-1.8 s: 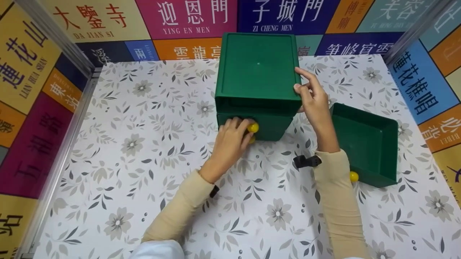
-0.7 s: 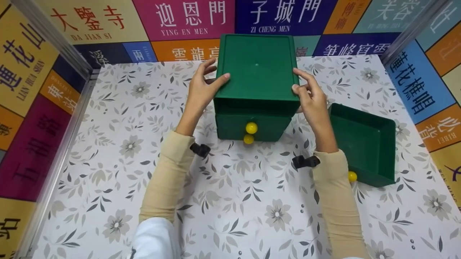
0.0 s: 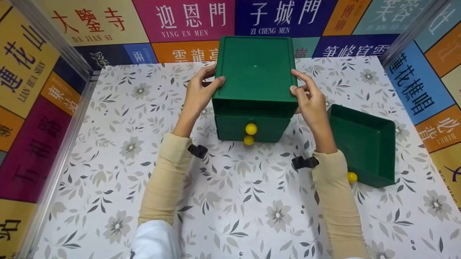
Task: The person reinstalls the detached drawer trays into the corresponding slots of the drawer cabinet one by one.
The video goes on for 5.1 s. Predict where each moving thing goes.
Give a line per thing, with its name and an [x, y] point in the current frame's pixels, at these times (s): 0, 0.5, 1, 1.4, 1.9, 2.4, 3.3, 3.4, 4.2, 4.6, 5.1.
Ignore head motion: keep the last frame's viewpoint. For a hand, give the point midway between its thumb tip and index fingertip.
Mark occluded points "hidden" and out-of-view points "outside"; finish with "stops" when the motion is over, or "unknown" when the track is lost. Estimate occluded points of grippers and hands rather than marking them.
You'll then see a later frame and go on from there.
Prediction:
green drawer cabinet: [254, 89] [251, 90] [242, 91] [235, 91] [236, 91] [236, 90] [238, 88] stops
green drawer tray with yellow knob: [360, 146] [360, 146] [360, 146] [360, 146] [360, 146] [360, 146] [355, 147] [355, 147] [346, 140] [342, 136] [325, 143]
left hand: [225, 68] [220, 70] [211, 74] [203, 77] [204, 78] [203, 77] [205, 73] stops
right hand: [297, 75] [294, 76] [284, 74] [276, 71] [291, 87] [366, 120] [395, 153] [395, 153] unknown

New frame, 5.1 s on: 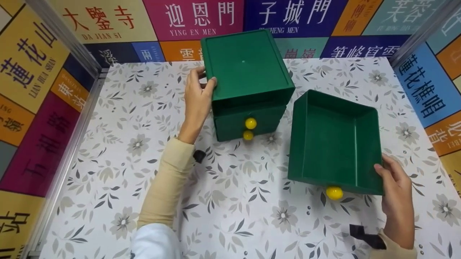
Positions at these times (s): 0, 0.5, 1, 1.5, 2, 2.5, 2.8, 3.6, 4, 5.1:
green drawer tray with yellow knob: [335, 144] [324, 143] [307, 142] [294, 140] [281, 138] [268, 139] [264, 141] [263, 132] [260, 125] [258, 121]
right hand: [381, 153] [368, 154] [354, 150] [344, 144] [332, 137] [315, 135] [308, 132] [307, 114] [303, 102] [307, 95]

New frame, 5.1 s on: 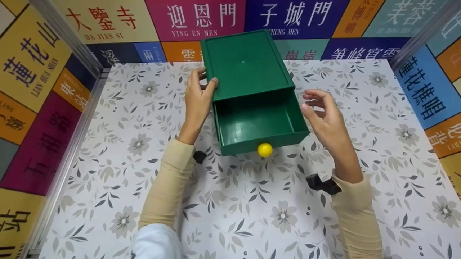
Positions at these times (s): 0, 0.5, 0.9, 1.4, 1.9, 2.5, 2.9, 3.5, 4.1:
green drawer tray with yellow knob: [259, 121] [259, 121] [259, 121] [257, 119] [255, 113] [250, 109] [245, 106] [245, 104] [251, 103]
right hand: [307, 96] [272, 133] [265, 136] [264, 132] [262, 117] [260, 102] [256, 97] [257, 92] [269, 89]

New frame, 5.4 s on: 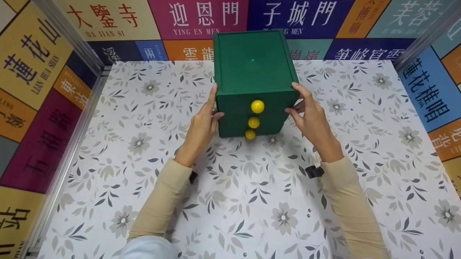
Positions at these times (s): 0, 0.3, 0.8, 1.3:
green drawer cabinet: [254, 84] [260, 84] [263, 84] hidden

